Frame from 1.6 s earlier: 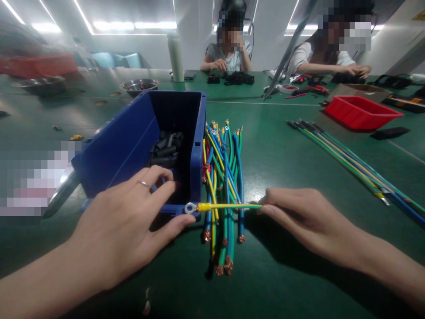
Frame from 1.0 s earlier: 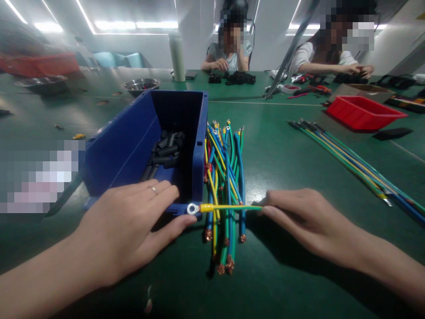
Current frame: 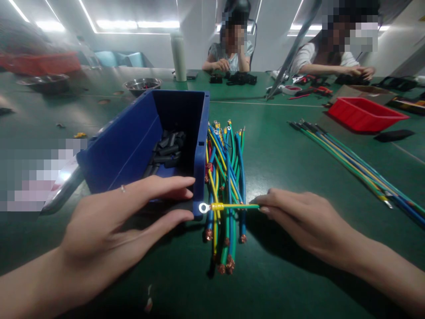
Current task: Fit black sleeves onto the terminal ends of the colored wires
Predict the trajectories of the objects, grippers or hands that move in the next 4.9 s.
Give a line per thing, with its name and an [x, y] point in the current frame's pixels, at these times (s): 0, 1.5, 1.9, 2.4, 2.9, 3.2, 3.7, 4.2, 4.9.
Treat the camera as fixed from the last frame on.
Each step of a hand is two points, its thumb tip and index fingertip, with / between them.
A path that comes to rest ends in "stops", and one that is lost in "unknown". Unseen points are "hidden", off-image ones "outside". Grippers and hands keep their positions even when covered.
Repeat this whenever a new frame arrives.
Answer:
yellow-green wire with ring terminal: [254, 206] [252, 210] [251, 213] [246, 222] [246, 219] [251, 213] [252, 212] [251, 214] [250, 217]
black sleeve: hidden [188, 209] [189, 209] [191, 213] [189, 218] [193, 209] [196, 207] [204, 213] [208, 218]
left hand: [183, 214]/[185, 186] [170, 223]/[190, 226] [170, 224]/[192, 225] [172, 227]/[192, 228] [195, 238]/[191, 196] [190, 227]/[188, 198] [179, 215]/[187, 200] [188, 227]/[192, 201] [190, 222]/[196, 212]
right hand: [266, 209]/[256, 211] [267, 214]/[255, 212] [265, 220]/[252, 214] [262, 233]/[248, 222] [260, 228]/[246, 220] [265, 220]/[250, 214] [265, 217]/[251, 211] [266, 219]/[250, 213] [261, 220]/[249, 216]

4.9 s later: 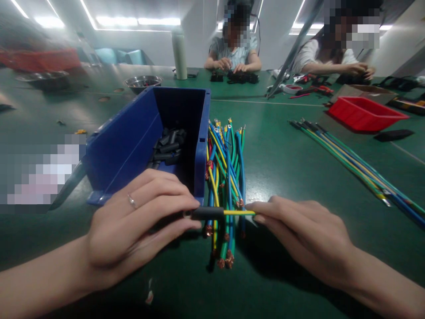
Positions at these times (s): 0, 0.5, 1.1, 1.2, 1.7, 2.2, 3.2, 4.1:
black sleeve: [208, 214] [209, 212] [213, 206] [213, 205] [212, 208] [211, 210] [211, 219] [212, 214]
left hand: [191, 217]/[197, 207] [192, 221]/[198, 208] [177, 204]/[189, 201] [180, 204]/[191, 198] [180, 208]/[205, 198] [179, 208]/[204, 195] [174, 220]/[214, 209] [172, 214]/[195, 208]
right hand: [260, 216]/[248, 212] [265, 215]/[250, 211] [269, 213]/[258, 210] [270, 211]/[259, 210] [274, 210]/[258, 211] [272, 210]/[257, 211] [268, 210]/[254, 209] [272, 217]/[259, 214]

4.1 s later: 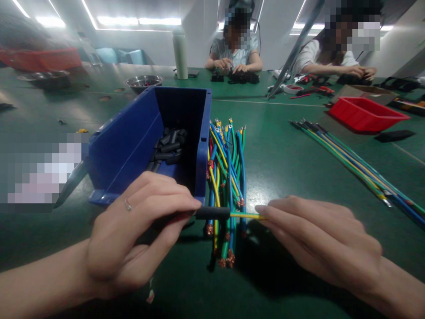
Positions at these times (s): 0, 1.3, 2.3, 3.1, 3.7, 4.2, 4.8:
yellow-green wire with ring terminal: [254, 216] [274, 152] [287, 164] [298, 158] [312, 146] [312, 145] [322, 143]
black sleeve: [213, 214] [260, 137] [273, 146] [270, 135] [296, 127] stops
left hand: [173, 213]/[197, 207] [209, 275]/[232, 273] [209, 266]/[231, 272] [210, 260]/[231, 270] [206, 260]/[231, 269] [208, 261]/[231, 271] [213, 263]/[233, 271]
right hand: [273, 217]/[260, 214] [281, 171]/[267, 157] [291, 182]/[286, 172] [313, 170]/[313, 177] [319, 165]/[322, 176] [326, 160]/[313, 158] [323, 153]/[318, 155]

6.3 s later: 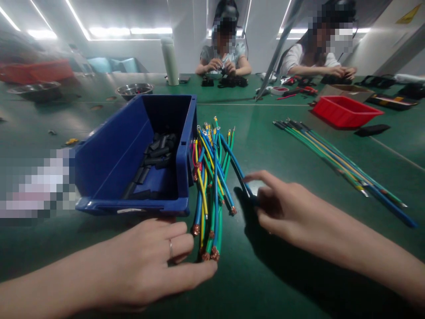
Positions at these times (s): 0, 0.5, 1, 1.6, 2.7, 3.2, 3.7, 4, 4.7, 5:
blue wire with lug terminal: [240, 174] [239, 183] [245, 160] [175, 185] [190, 235] [196, 239] [202, 239] [207, 238] [218, 220] [219, 235]
left hand: [192, 265]/[214, 266] [189, 263]/[216, 266] [190, 267]/[216, 267] [186, 276]/[214, 282] [183, 218]/[199, 269] [194, 223]/[203, 277] [200, 225]/[204, 272] [197, 227]/[206, 264] [179, 207]/[190, 259] [182, 226]/[189, 285]
right hand: [257, 211]/[243, 187] [245, 216]/[235, 188] [243, 217]/[240, 200] [241, 229]/[224, 225] [245, 235]/[216, 223] [228, 240]/[219, 230] [230, 237]/[212, 223] [240, 233]/[219, 227] [240, 223]/[225, 218] [232, 233]/[220, 223]

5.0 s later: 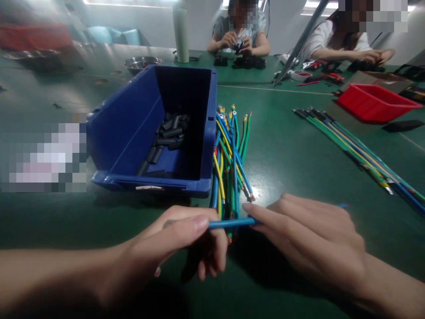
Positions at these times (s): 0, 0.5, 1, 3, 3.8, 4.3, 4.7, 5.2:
blue wire with lug terminal: [252, 221] [255, 208] [260, 208] [284, 207] [286, 203] [285, 197] [275, 206] [282, 209]
left hand: [213, 209]/[218, 267] [204, 194]/[227, 250] [201, 182]/[225, 253] [180, 148]/[181, 146] unknown
right hand: [259, 219]/[246, 209] [264, 209]/[252, 205] [269, 207]/[255, 203] [258, 209]/[252, 200] [261, 205]/[254, 200] [264, 200]/[257, 192] [263, 207]/[250, 199] [264, 211]/[249, 203]

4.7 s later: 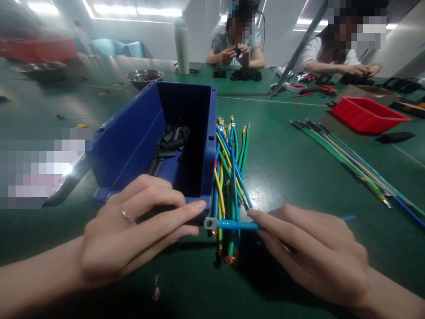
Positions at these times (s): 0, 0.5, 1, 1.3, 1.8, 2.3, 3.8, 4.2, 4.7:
blue wire with lug terminal: [276, 224] [282, 228] [280, 247] [279, 237] [282, 230] [282, 233] [281, 236] [283, 234] [284, 244]
black sleeve: hidden [200, 229] [209, 252] [206, 241] [213, 229] [215, 233] [222, 238] [221, 236] [220, 242]
left hand: [181, 222]/[201, 203] [185, 228]/[203, 214] [199, 248]/[208, 234] [200, 265]/[207, 217] [186, 221]/[193, 217] [190, 225]/[193, 221] [192, 232]/[200, 227] stops
right hand: [264, 225]/[251, 217] [265, 230]/[250, 221] [273, 252]/[247, 238] [267, 240]/[248, 231] [266, 231]/[253, 223] [262, 233]/[250, 226] [265, 240]/[238, 227] [257, 239]/[239, 226] [263, 247]/[241, 233]

